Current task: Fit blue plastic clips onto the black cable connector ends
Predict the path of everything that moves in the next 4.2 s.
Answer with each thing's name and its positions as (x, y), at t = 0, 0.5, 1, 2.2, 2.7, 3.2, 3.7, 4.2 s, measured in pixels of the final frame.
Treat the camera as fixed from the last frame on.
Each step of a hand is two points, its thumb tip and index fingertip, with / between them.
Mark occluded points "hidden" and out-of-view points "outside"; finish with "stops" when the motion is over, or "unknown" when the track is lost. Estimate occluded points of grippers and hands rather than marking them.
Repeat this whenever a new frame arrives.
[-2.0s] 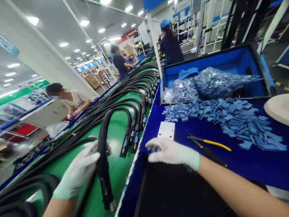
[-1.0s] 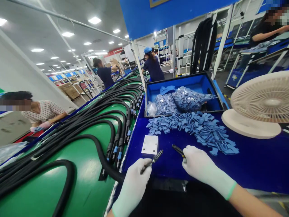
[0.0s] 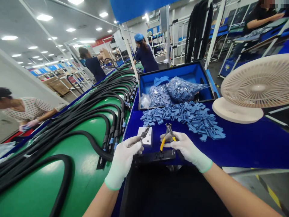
black hose with connector end: (94, 143) (93, 141) (97, 141) (106, 138) (107, 137) (103, 138) (104, 148) (101, 147)
yellow and black pliers: (169, 135) (152, 143) (155, 144) (158, 147) (157, 148) (178, 143) stops
left hand: (142, 142)/(142, 137) (144, 142)/(145, 136) (146, 139)/(148, 135) (152, 137)/(155, 132) (154, 138)/(156, 130) (155, 144)/(159, 134) (163, 158)/(168, 151) (151, 151)/(152, 156)
right hand: (169, 145)/(166, 141) (161, 158)/(153, 155) (162, 154)/(162, 156) (160, 154)/(165, 153) (161, 152)/(163, 151) (167, 163)/(163, 147) (165, 167)/(158, 141) (162, 158)/(161, 144)

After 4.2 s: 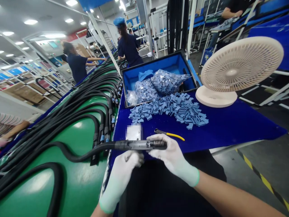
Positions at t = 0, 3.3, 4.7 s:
black hose with connector end: (79, 159) (97, 131) (97, 131)
black hose with connector end: hidden (28, 145) (79, 148)
yellow and black pliers: (167, 134) (167, 134) (144, 142)
left hand: (139, 150)/(141, 156) (35, 148)/(37, 137) (134, 142)/(134, 136)
right hand: (151, 156)/(149, 141) outside/(88, 182) (156, 153)/(144, 153)

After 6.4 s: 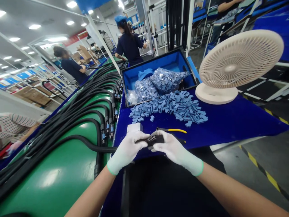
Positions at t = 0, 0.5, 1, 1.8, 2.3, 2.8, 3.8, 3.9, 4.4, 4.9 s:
black hose with connector end: (84, 140) (77, 179) (85, 142) (78, 103) (83, 102) (75, 118) (86, 145) stops
bunch of black hoses: hidden hidden hidden hidden hidden outside outside outside (35, 185) (56, 169)
blue plastic clip: hidden hidden hidden (144, 118) (113, 132) (73, 156) outside stops
left hand: (146, 143)/(152, 137) (151, 151)/(152, 132) unknown
right hand: (153, 147)/(151, 137) (153, 159)/(152, 144) (144, 159)/(143, 146) (149, 121)/(146, 117) (123, 136)/(130, 135) (126, 135)/(127, 134) (127, 138)/(129, 135) stops

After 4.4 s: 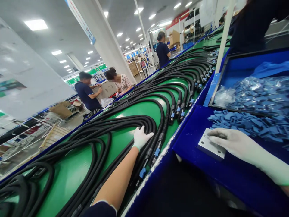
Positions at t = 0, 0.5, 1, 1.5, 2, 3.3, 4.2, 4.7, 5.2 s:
black hose with connector end: hidden hidden (144, 129) (210, 112) (204, 110) (203, 123) (223, 120) (224, 118) (226, 127)
bunch of black hoses: (140, 122) (157, 120) stops
yellow and black pliers: outside outside outside outside outside hidden (257, 169) (274, 159) outside
left hand: (153, 134)/(143, 126) (140, 156)/(141, 149) (140, 154)/(141, 150) (226, 144)/(216, 141) (222, 137)/(210, 137) (238, 148)/(228, 140) (253, 145)/(256, 139) (252, 142)/(241, 130) (266, 180)/(280, 185)
right hand: (210, 137)/(207, 136) (213, 140)/(211, 137) (208, 154)/(203, 150) (255, 199)/(237, 183) (259, 197)/(253, 164) unknown

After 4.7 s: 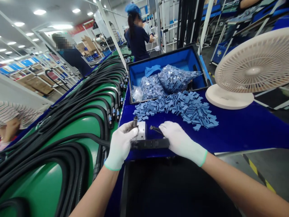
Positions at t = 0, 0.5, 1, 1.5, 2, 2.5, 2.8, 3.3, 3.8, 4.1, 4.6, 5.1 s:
black hose with connector end: (88, 136) (91, 142) (88, 148) (67, 114) (79, 102) (80, 100) (58, 101) (86, 123) stops
black hose with connector end: hidden hidden hidden hidden hidden hidden hidden (78, 158) (34, 156) (76, 152) (82, 160) (76, 150)
yellow and black pliers: (157, 130) (167, 136) (167, 136) (167, 136) (167, 136) (167, 136) (167, 136) (167, 136) (167, 136) (167, 136) (163, 131) (144, 142)
blue plastic clip: hidden hidden hidden hidden (145, 117) (125, 128) (115, 133) (88, 156) (88, 156) hidden hidden hidden
left hand: (140, 129)/(138, 122) (152, 148)/(158, 146) (152, 147)/(149, 139) (115, 124)/(113, 122) (126, 116)/(124, 115) (127, 117)/(125, 113) (112, 119)/(113, 121) (87, 179)/(84, 175) (63, 173)/(73, 170) (124, 167)/(128, 160) (136, 144)/(135, 137) (135, 139)/(136, 135)
right hand: (163, 143)/(157, 136) (156, 156)/(151, 138) (158, 151)/(156, 137) (146, 120)/(147, 118) (147, 121)/(147, 121) (128, 134)/(135, 132) (126, 136)/(133, 133) (131, 132)/(131, 132) (109, 215)/(100, 178) (148, 170)/(139, 170) (168, 139)/(168, 138) (149, 150)/(138, 155)

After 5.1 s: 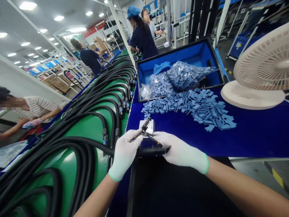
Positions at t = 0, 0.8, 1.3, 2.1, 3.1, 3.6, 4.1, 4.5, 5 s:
black hose with connector end: (90, 142) (97, 140) (94, 144) (97, 156) (71, 97) (90, 98) (89, 100) (71, 102) (91, 122)
yellow and black pliers: (153, 139) (155, 135) (179, 135) (179, 135) (179, 135) (179, 135) hidden hidden hidden
blue plastic clip: hidden hidden hidden hidden hidden (168, 120) (137, 124) (129, 128) (105, 155)
left hand: (143, 136)/(144, 131) (149, 126)/(150, 121) (148, 127)/(151, 123) (157, 152)/(160, 133) (128, 113)/(128, 111) (135, 113)/(134, 112) (134, 114)/(133, 112) (120, 117)/(122, 120) (95, 186)/(92, 183)
right hand: (158, 147)/(147, 151) (160, 143)/(162, 143) (164, 149)/(162, 135) (162, 161)/(154, 136) (167, 110)/(166, 108) (170, 122)/(170, 121) (138, 129)/(141, 129) (135, 131)/(140, 129) (140, 128)/(139, 127)

